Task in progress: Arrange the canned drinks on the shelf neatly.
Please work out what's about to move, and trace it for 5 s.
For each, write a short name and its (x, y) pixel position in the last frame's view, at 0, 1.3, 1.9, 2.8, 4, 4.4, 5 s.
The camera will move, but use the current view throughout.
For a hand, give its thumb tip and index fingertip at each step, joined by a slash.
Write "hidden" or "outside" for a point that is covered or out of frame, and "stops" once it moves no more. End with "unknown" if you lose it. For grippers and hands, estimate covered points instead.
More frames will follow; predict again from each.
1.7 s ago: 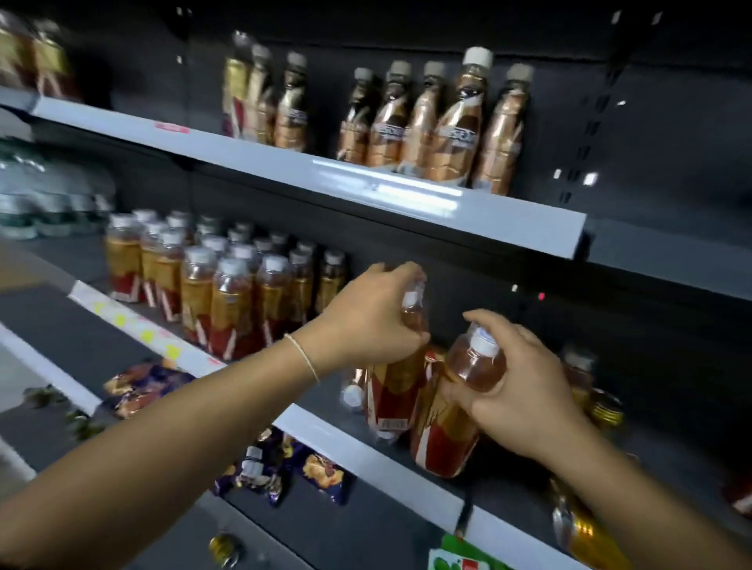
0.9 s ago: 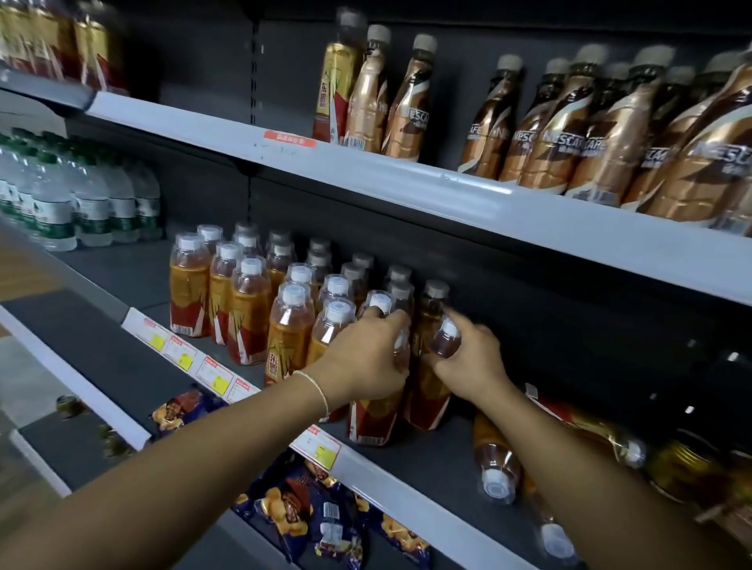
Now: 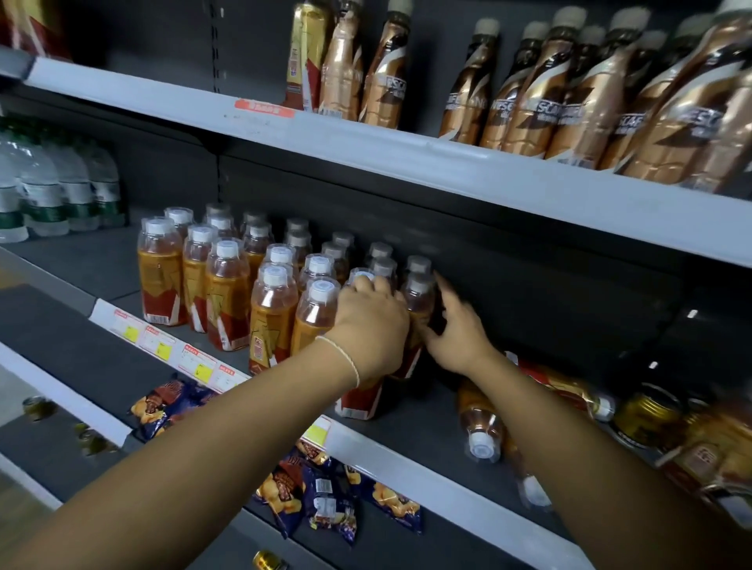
gold and red drink bottle: (362, 364) hidden hidden (377, 361) stops
gold and red drink bottle: (414, 326) hidden hidden (428, 299) stops
gold and red drink bottle: hidden (732, 456) outside (562, 378) (420, 357) (414, 359) (414, 363)
gold and red drink bottle: hidden outside outside (675, 402) (459, 327) (458, 303) (449, 314)
left hand: (392, 348)/(389, 293) outside outside (556, 408)/(575, 340) (432, 343)/(447, 306) (422, 335)/(432, 305) (421, 341)/(428, 293)
right hand: (418, 327)/(434, 276) outside outside (624, 417)/(654, 341) (441, 306)/(457, 266) (440, 297)/(448, 248) (434, 310)/(445, 277)

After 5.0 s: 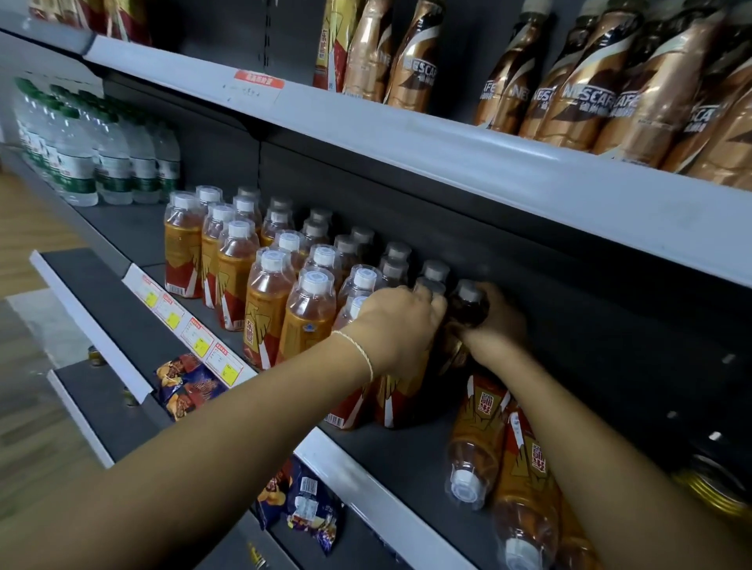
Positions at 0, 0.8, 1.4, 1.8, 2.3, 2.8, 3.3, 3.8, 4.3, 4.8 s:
gold and red drink bottle: (403, 376) (400, 372) (410, 362) stops
gold and red drink bottle: (477, 437) (477, 437) (477, 437) (484, 433) (480, 427) (491, 396) (502, 375) (499, 359) (518, 359) (518, 359)
gold and red drink bottle: (526, 488) (526, 488) (526, 488) (526, 488) (526, 488) (526, 488) (526, 488) (526, 488) (526, 488) (542, 477)
left hand: (414, 353)/(432, 301) (422, 372)/(445, 301) (468, 445)/(485, 412) (483, 475)/(464, 448) (472, 492)/(475, 421) (516, 388)/(491, 356) (458, 430)/(469, 392) (443, 454)/(456, 412) (461, 465)/(476, 420) (552, 565)/(539, 469)
right hand: (444, 322)/(463, 288) (495, 374)/(506, 343) (538, 398)/(536, 372) (526, 432)/(505, 404) (523, 432)/(501, 410) (466, 419)/(488, 381) (477, 386)/(506, 385) (483, 371)/(508, 381) (565, 407)/(555, 388) (575, 462)/(547, 442)

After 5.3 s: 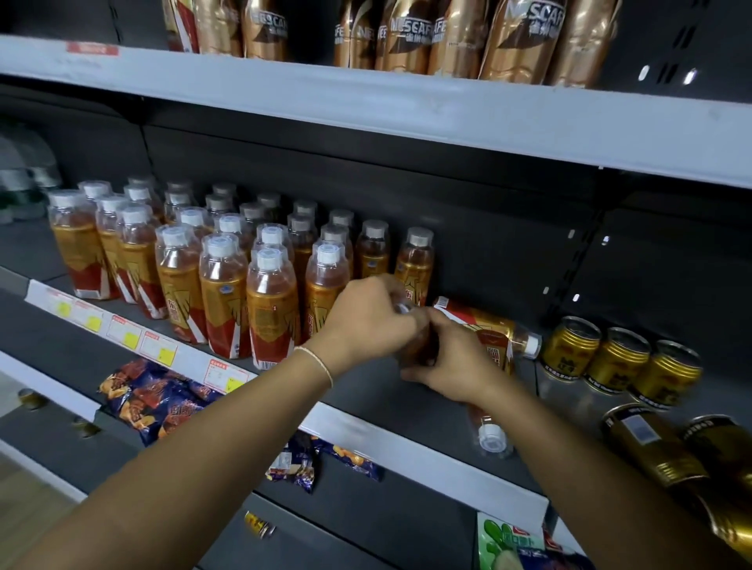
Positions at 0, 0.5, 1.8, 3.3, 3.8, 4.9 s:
gold and red drink bottle: (414, 333) (400, 303) (391, 281) stops
gold and red drink bottle: (490, 394) (490, 394) (495, 395) (376, 315) stops
gold and red drink bottle: (484, 328) (484, 328) (484, 328) (484, 328) (499, 332) (505, 317)
left hand: (418, 310)/(404, 303) (394, 294)/(373, 245) (465, 403)/(513, 383) (390, 303)/(365, 318) (464, 342)/(479, 305) (504, 345)/(481, 307)
right hand: (400, 373)/(411, 312) (383, 333)/(400, 313) (518, 358)/(497, 344) (371, 353)/(386, 325) (508, 363)/(506, 337) (495, 362)/(508, 329)

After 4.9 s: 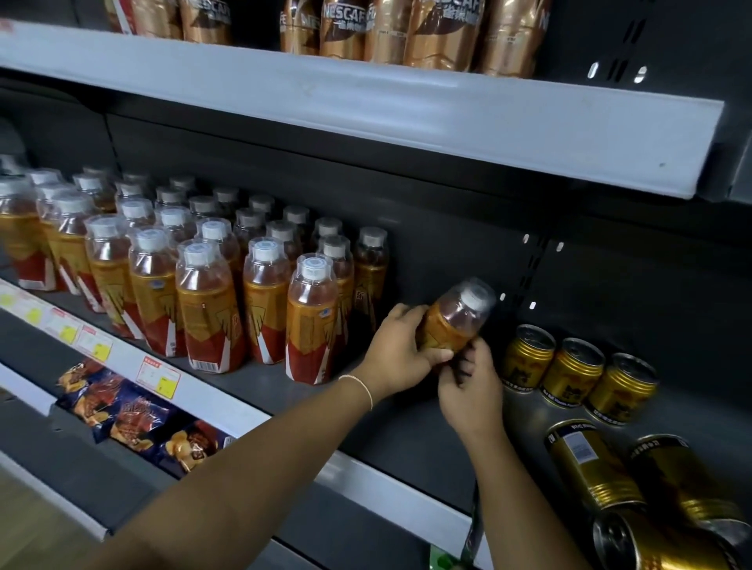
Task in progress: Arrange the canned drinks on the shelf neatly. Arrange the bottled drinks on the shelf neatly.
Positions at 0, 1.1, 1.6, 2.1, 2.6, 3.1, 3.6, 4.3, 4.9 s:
gold and red drink bottle: (452, 323) (385, 301) stops
small gold can: (591, 464) (591, 464) (591, 464) (591, 464) (588, 457) (561, 428) (530, 398) (539, 387) (531, 392)
left hand: (450, 352)/(431, 312) (358, 379)/(365, 327) (359, 387)/(370, 337) (421, 407)/(430, 376) (528, 457)/(547, 401) (544, 462)/(549, 390) (534, 444)/(519, 391) (581, 413)/(572, 411) (629, 459)/(660, 433)
right hand: (443, 369)/(459, 335) (374, 346)/(388, 332) (419, 368)/(429, 345) (581, 437)/(591, 409) (570, 477)/(588, 439) (575, 462)/(566, 368) (536, 406)/(566, 366) (628, 411)/(640, 395) (680, 503)/(715, 462)

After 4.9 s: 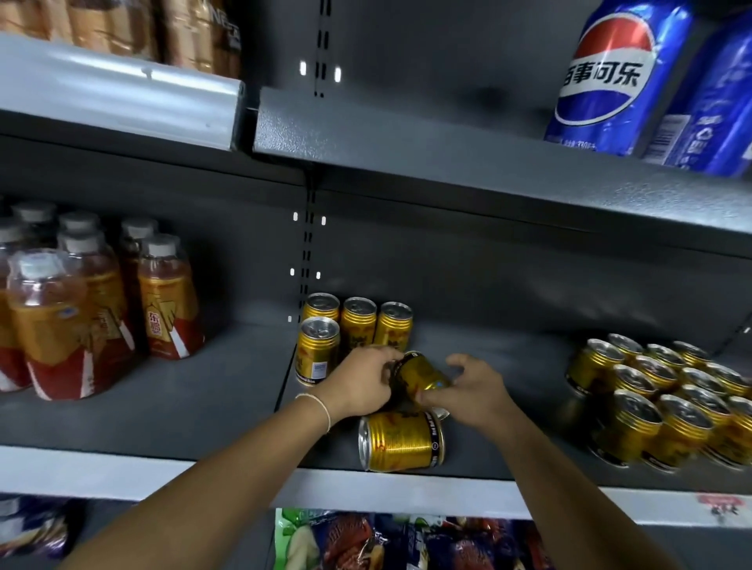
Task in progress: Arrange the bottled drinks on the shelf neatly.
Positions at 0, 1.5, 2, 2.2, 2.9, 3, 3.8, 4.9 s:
small gold can: (421, 381) (385, 351) stops
small gold can: (402, 441) (401, 440) (354, 414) (335, 405) (388, 387) (392, 385) (399, 387) (399, 387)
left hand: (383, 378)/(405, 353) (389, 469)/(393, 411) (355, 378)/(337, 377) (340, 358)/(318, 375) (267, 368)/(283, 352) (277, 366)/(288, 344) (265, 371)/(285, 338) (273, 376)/(291, 337)
right hand: (416, 399)/(444, 364) (412, 359)/(414, 356) (359, 430)/(357, 383) (323, 444)/(346, 372) (357, 414)/(418, 363) (363, 412)/(423, 362) (301, 388)/(325, 337) (322, 385)/(335, 339)

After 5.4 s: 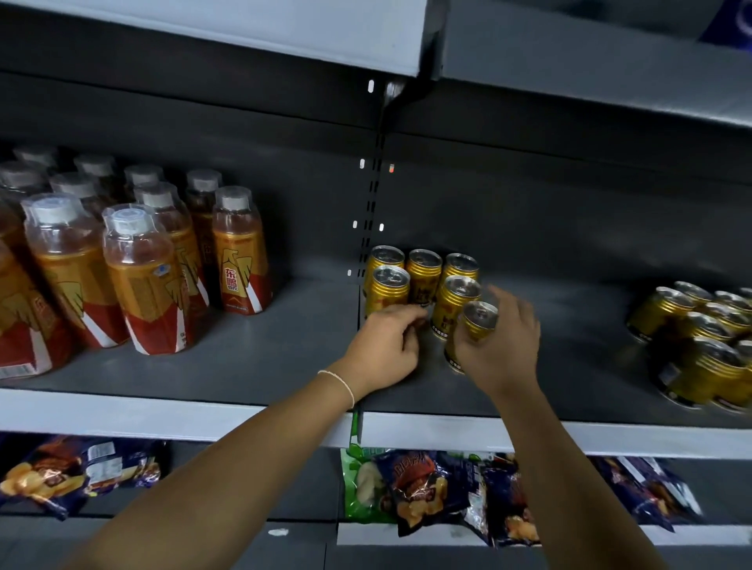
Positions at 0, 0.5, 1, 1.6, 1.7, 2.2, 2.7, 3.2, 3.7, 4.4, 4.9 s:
small gold can: (454, 306) (454, 306) (454, 306) (454, 306) (454, 306) (457, 306) (444, 338) (400, 364) stops
small gold can: (472, 335) (426, 340) (389, 332) (393, 325) (393, 326) (395, 317) stops
left hand: (410, 331)/(427, 311) (401, 360)/(412, 322) (355, 338)/(369, 312) (365, 344)/(372, 303) (360, 338)/(370, 301) (418, 326)/(434, 306) (392, 342)/(405, 337) (365, 349)/(373, 354) (368, 357)/(377, 350) (377, 357)/(379, 346) (361, 346)/(355, 328)
right hand: (461, 329)/(483, 293) (415, 341)/(447, 298) (382, 361)/(400, 317) (384, 351)/(406, 308) (392, 346)/(414, 307) (442, 309)/(476, 283) (435, 348)/(455, 312) (395, 399)/(410, 343) (396, 402)/(414, 341) (391, 395)/(408, 345) (391, 397)/(408, 353)

